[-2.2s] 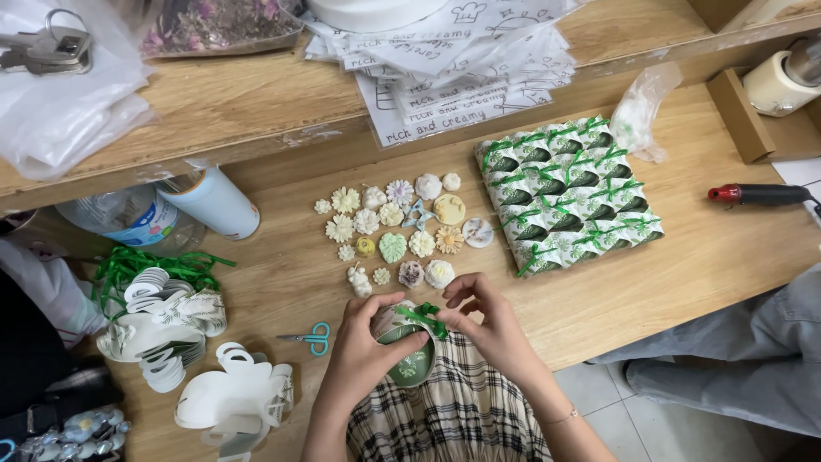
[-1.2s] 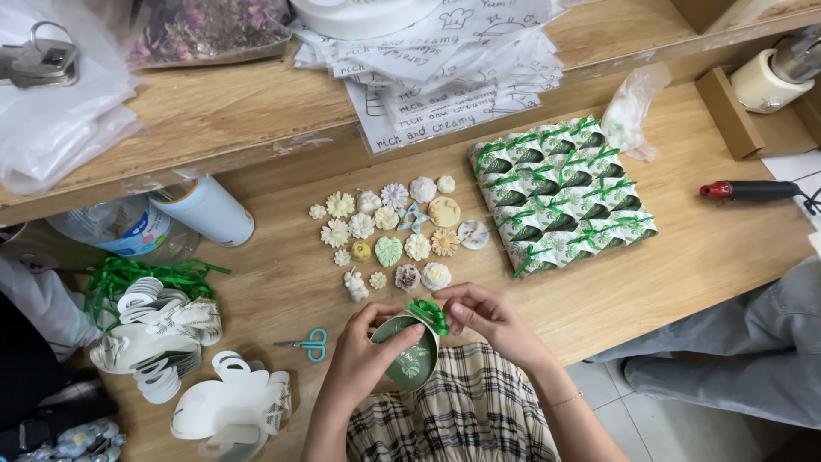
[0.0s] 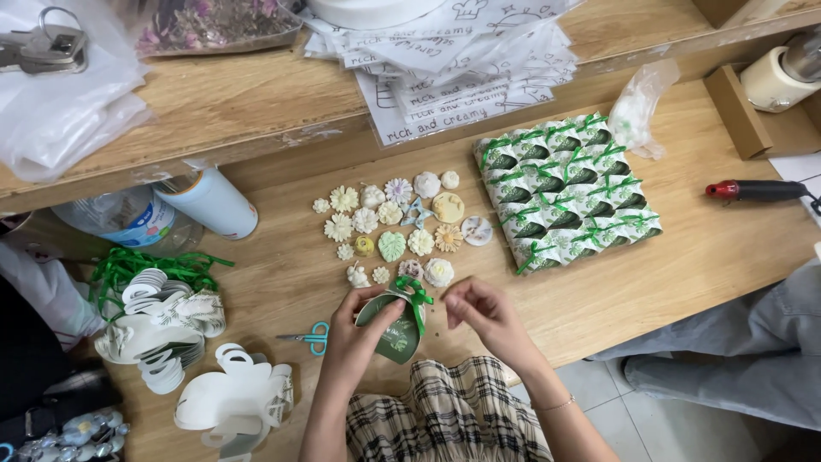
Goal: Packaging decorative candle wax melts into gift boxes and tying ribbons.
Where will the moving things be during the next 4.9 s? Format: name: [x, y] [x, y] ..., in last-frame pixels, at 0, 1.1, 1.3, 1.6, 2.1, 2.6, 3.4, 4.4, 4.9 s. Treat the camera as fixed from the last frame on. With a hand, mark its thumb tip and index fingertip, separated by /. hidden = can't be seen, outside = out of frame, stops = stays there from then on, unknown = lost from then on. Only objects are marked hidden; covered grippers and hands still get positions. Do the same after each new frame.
green and white paper gift box: [391, 327] [400, 337] [407, 341] [408, 378] [347, 430] [330, 453] [270, 394] [431, 333] [447, 315]
green ribbon: [413, 294] [418, 304] [427, 310] [445, 342] [417, 282] [113, 278] [122, 338] stops
left hand: [397, 305]/[387, 291] [409, 319]/[383, 293] [423, 327]/[396, 294] [421, 364]/[422, 332] [357, 415]/[332, 388] [334, 458]/[307, 449] [284, 401]/[232, 372] [448, 362]/[438, 297] [464, 351]/[452, 282]
right hand: [446, 311]/[442, 311] [443, 296]/[433, 286] [434, 305]/[430, 300] [459, 319]/[460, 324] [465, 244]/[458, 247] [119, 244]/[111, 238] [266, 364]/[254, 340] [450, 338]/[457, 332] [462, 322]/[472, 318]

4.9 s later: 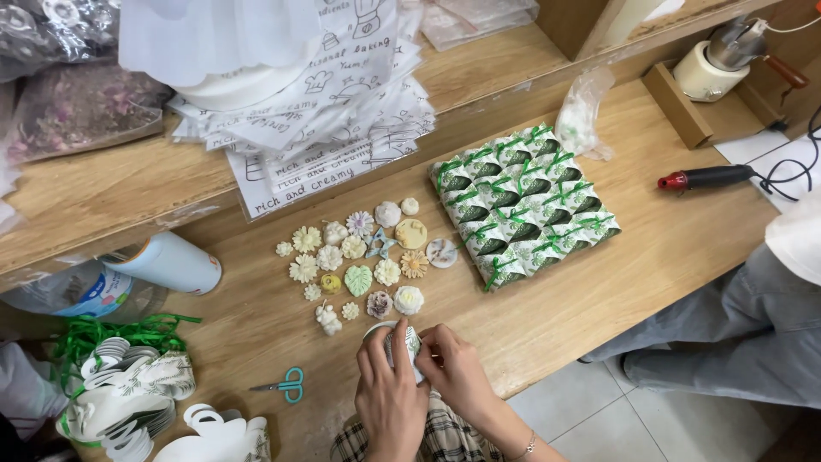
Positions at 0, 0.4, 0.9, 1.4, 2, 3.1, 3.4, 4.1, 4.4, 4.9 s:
green and white paper gift box: [400, 349] [390, 358] [383, 364] [407, 346] [403, 347] [426, 341] [423, 333] [382, 386] [352, 396] [341, 401]
small clear printed wrapper bag: hidden hidden [424, 335] [420, 340] [391, 346] hidden hidden [382, 407] [351, 421] [375, 400]
white rose-shaped wax melt: hidden hidden [423, 342] hidden hidden hidden hidden hidden [350, 420] [373, 405]
left hand: [421, 385]/[398, 315] [405, 385]/[375, 321] [388, 396]/[348, 348] [395, 384]/[336, 333] [378, 364]/[366, 363] [391, 358]/[384, 351] [372, 350]/[365, 345] [340, 407]/[320, 371] [315, 398]/[307, 395] [316, 394]/[321, 400]
right hand: [418, 354]/[428, 348] [414, 349]/[418, 342] [433, 327]/[440, 302] [418, 345]/[423, 328] [393, 369]/[415, 324] [443, 328]/[424, 318] [433, 328]/[411, 317] [390, 397]/[392, 362] [365, 392]/[381, 334] [354, 448]/[323, 409]

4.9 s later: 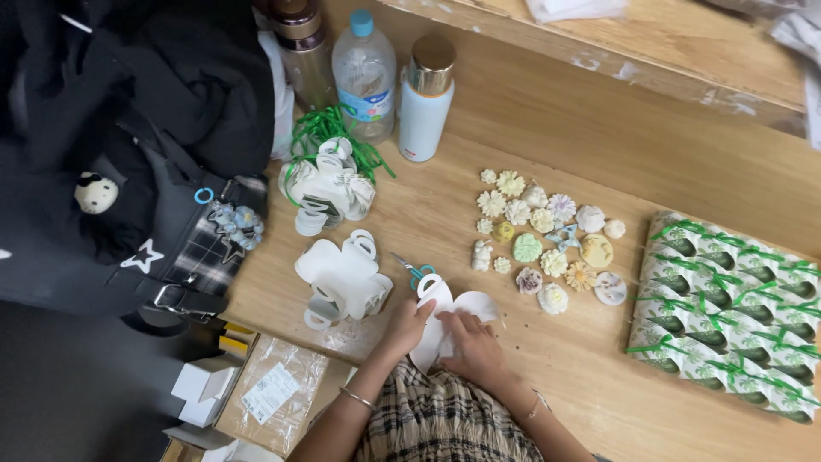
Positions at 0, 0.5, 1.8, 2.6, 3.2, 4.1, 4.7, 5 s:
green and white paper gift box: [446, 321] [337, 249] [351, 278] stops
small clear printed wrapper bag: [483, 344] [511, 346] [541, 316] [566, 337] [610, 308] [556, 330] [568, 318] [586, 330]
white rose-shaped wax melt: [478, 346] [501, 352] [540, 321] [563, 336] [603, 316] [554, 336] [565, 322] [580, 331]
left hand: [434, 300]/[428, 307] [345, 211]/[340, 217] [552, 293]/[534, 282] [573, 297]/[546, 306] [601, 345]/[596, 298] [571, 343]/[577, 323] [562, 321]/[562, 303] [566, 343]/[563, 309]
right hand: [439, 360]/[440, 314] [514, 339]/[524, 321] [572, 313]/[559, 328] [556, 361]/[560, 334] [577, 357]/[627, 324] [579, 331]/[598, 324] [639, 333]/[624, 332] [647, 342]/[637, 335]

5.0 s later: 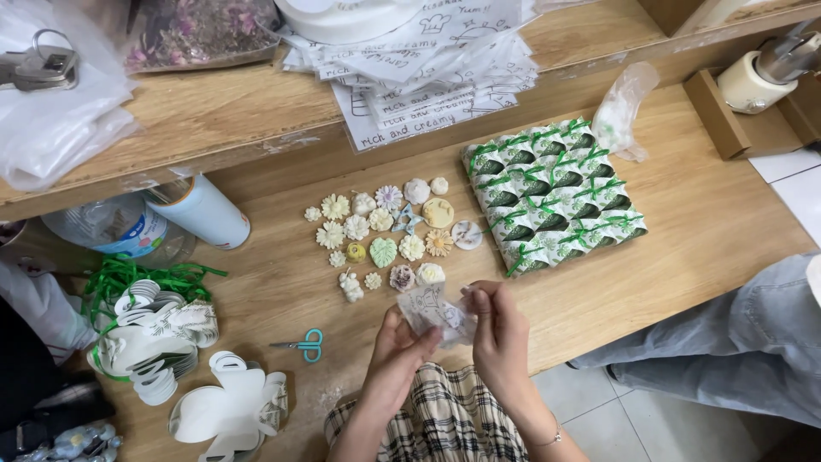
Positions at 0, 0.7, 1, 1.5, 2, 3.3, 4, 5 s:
small clear printed wrapper bag: [436, 313] [452, 287] [437, 285] [482, 294] [518, 303] [509, 307] [517, 327] [504, 345]
white rose-shaped wax melt: [432, 317] [449, 290] [426, 286] [477, 296] [504, 296] [510, 267] [513, 273] [501, 286]
left hand: [430, 333]/[416, 302] [383, 314]/[422, 293] [412, 273]/[416, 257] [460, 283]/[450, 259] [478, 295]/[479, 271] [525, 285]/[516, 281] [522, 279]/[515, 274] [519, 306]/[485, 279]
right hand: [476, 295]/[469, 292] [462, 307]/[462, 300] [469, 343]/[470, 330] [502, 307]/[497, 279] [501, 322]/[508, 285] [512, 293]/[511, 252] [512, 293]/[503, 256] [544, 290]/[498, 267]

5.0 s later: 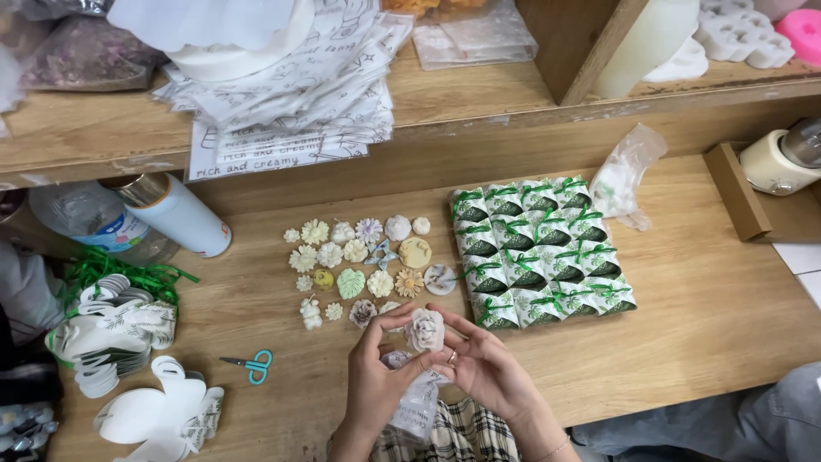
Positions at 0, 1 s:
left hand: [440, 355]/[412, 320] [437, 346]/[395, 309]
right hand: [466, 342]/[432, 309] [447, 319]/[424, 311]

